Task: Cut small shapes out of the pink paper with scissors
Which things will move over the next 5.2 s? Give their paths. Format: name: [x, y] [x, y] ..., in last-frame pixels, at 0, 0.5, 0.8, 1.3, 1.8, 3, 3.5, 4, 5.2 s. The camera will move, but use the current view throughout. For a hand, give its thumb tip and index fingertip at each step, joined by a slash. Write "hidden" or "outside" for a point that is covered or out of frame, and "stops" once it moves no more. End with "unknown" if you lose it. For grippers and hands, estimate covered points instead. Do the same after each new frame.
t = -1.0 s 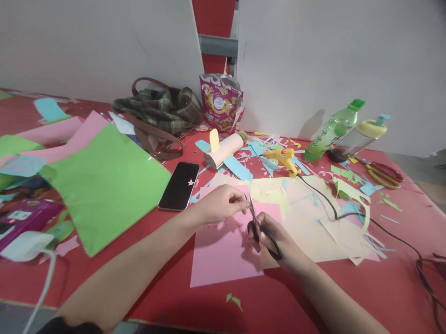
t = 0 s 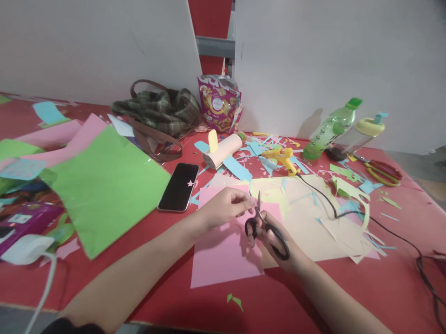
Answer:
black-handled scissors: [260, 224] [260, 223] [261, 223] [262, 223] [262, 224] [263, 224] [263, 223] [263, 220] [276, 213]
tiny pink paper cutout: [253, 202] [254, 204] [255, 205] [257, 206] [257, 206] [258, 207] [258, 206] [256, 205] [256, 219]
left hand: [258, 203]/[254, 216] [258, 205]/[253, 217] [258, 203]/[254, 219] [259, 205]/[255, 221] [258, 206]/[256, 222] [259, 210]/[255, 226] [257, 209]/[254, 226] [258, 207]/[249, 222] [256, 213]/[248, 223]
right hand: [269, 232]/[263, 233] [266, 232]/[263, 231] [265, 231]/[263, 230] [264, 232]/[263, 230] [264, 231]/[262, 232] [263, 230]/[260, 232] [263, 231]/[260, 231] [262, 226]/[266, 228] [262, 224]/[274, 219]

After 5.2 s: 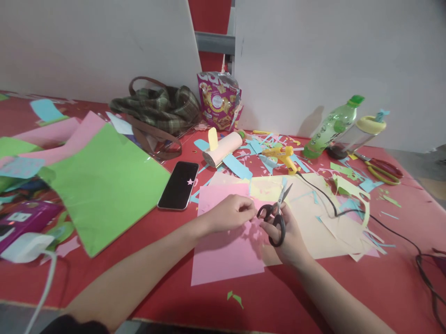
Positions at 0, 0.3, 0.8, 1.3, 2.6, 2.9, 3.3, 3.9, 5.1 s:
black-handled scissors: [277, 212] [279, 210] [273, 213] [260, 222] stops
tiny pink paper cutout: [256, 217] [260, 217] [255, 209] [251, 203] stops
left hand: [256, 212]/[249, 221] [260, 215]/[257, 226] [256, 206]/[248, 217] [251, 197]/[247, 209] [254, 198]/[250, 211] [254, 198]/[250, 211] [253, 198]/[248, 212] [250, 200]/[247, 213] [250, 202]/[243, 214]
right hand: [262, 222]/[274, 217] [263, 220]/[277, 215] [260, 221]/[271, 218] [262, 235]/[262, 228] [267, 234]/[262, 230] [267, 233]/[262, 229] [267, 233]/[263, 229] [265, 234]/[263, 231] [265, 236]/[263, 232]

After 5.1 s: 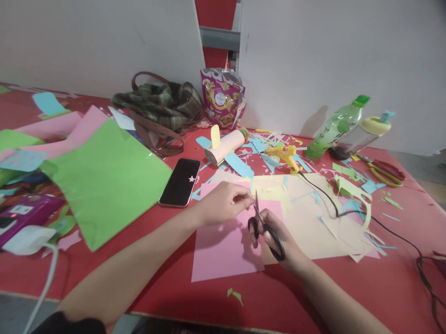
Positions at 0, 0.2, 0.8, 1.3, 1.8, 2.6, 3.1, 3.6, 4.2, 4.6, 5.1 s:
black-handled scissors: [260, 222] [259, 222] [260, 222] [261, 221] [263, 220] [264, 221] [264, 221] [263, 219] [267, 216] [285, 205] [276, 209]
tiny pink paper cutout: [254, 200] [254, 201] [254, 201] [255, 203] [258, 202] [260, 204] [260, 205] [259, 204] [260, 204] [266, 214] [259, 216]
left hand: [252, 200]/[245, 212] [253, 201]/[246, 214] [253, 202]/[244, 213] [253, 202]/[248, 214] [257, 202]/[253, 216] [260, 206]/[256, 220] [259, 207]/[255, 220] [259, 205]/[254, 220] [259, 204]/[252, 217] [263, 213]/[260, 225] [258, 216]/[258, 226]
right hand: [267, 235]/[265, 231] [267, 234]/[263, 229] [266, 234]/[264, 232] [267, 232]/[265, 230] [269, 230]/[264, 227] [267, 229]/[263, 228] [265, 228]/[263, 228] [261, 227]/[262, 228] [264, 221]/[269, 223] [270, 213]/[283, 210] [262, 219]/[276, 215]

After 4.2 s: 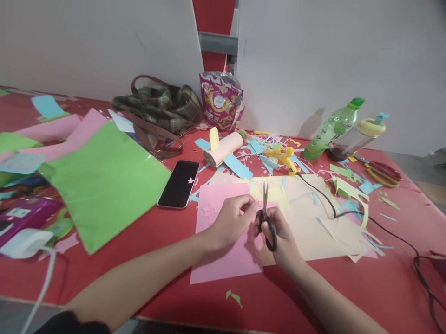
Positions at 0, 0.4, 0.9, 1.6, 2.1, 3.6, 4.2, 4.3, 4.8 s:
black-handled scissors: [265, 217] [283, 206] [274, 210] [269, 214] stops
tiny pink paper cutout: [258, 205] [264, 214] [258, 217] hidden hidden hidden hidden hidden hidden
palm-sized pink paper piece: [223, 193] [223, 193] [223, 193] [223, 193] [223, 193] [223, 193] [223, 193] [223, 193] [227, 204]
left hand: [257, 205]/[250, 218] [261, 214]/[259, 226] [257, 217]/[257, 227] [235, 224]/[233, 228] [234, 228]/[225, 224] [229, 213]/[230, 216] [234, 223]/[234, 201] [234, 222]/[234, 201] [230, 217]/[234, 203]
right hand: [262, 221]/[267, 224] [268, 214]/[281, 211] [260, 220]/[274, 215] [256, 223]/[270, 217] stops

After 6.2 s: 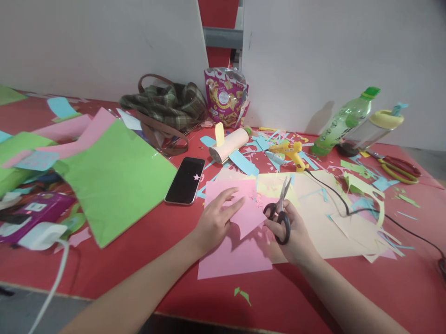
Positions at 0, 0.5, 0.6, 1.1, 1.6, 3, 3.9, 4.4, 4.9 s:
black-handled scissors: [279, 211] [280, 211] [277, 213] [277, 210] [278, 211] [269, 213] [274, 214] [277, 213] [274, 213]
palm-sized pink paper piece: [245, 214] [245, 214] [247, 214] [253, 216] [255, 217] [254, 217] [256, 214] [255, 214] [249, 212]
left hand: [222, 217]/[247, 201] [225, 215]/[247, 198] [228, 218]/[251, 203] [244, 238]/[262, 217] [245, 228]/[258, 226] [254, 233]/[258, 212] [252, 232]/[257, 213] [257, 226]/[258, 218] [255, 221]/[256, 236]

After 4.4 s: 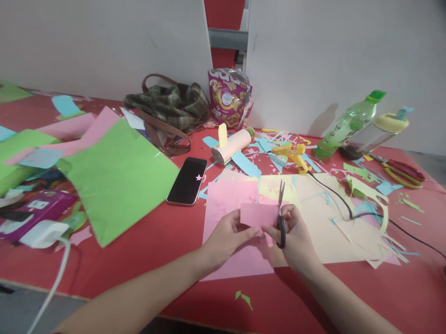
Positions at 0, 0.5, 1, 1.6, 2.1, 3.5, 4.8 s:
black-handled scissors: [280, 215] [277, 215] [270, 225] [277, 219] [275, 217] [272, 226] [259, 240]
palm-sized pink paper piece: [259, 216] [252, 214] [246, 178] [265, 185] [264, 184] [266, 189] [245, 205]
left hand: [260, 228]/[260, 220] [258, 223]/[259, 239] [254, 187]/[255, 205] [270, 196]/[267, 213] [268, 196]/[265, 210] [260, 202]/[249, 212] [233, 217]/[226, 226]
right hand: [266, 224]/[284, 219] [267, 225]/[280, 221] [268, 233]/[271, 227] [274, 222]/[276, 222] [273, 223]/[278, 224] [273, 234]/[275, 229] [257, 255]/[268, 244]

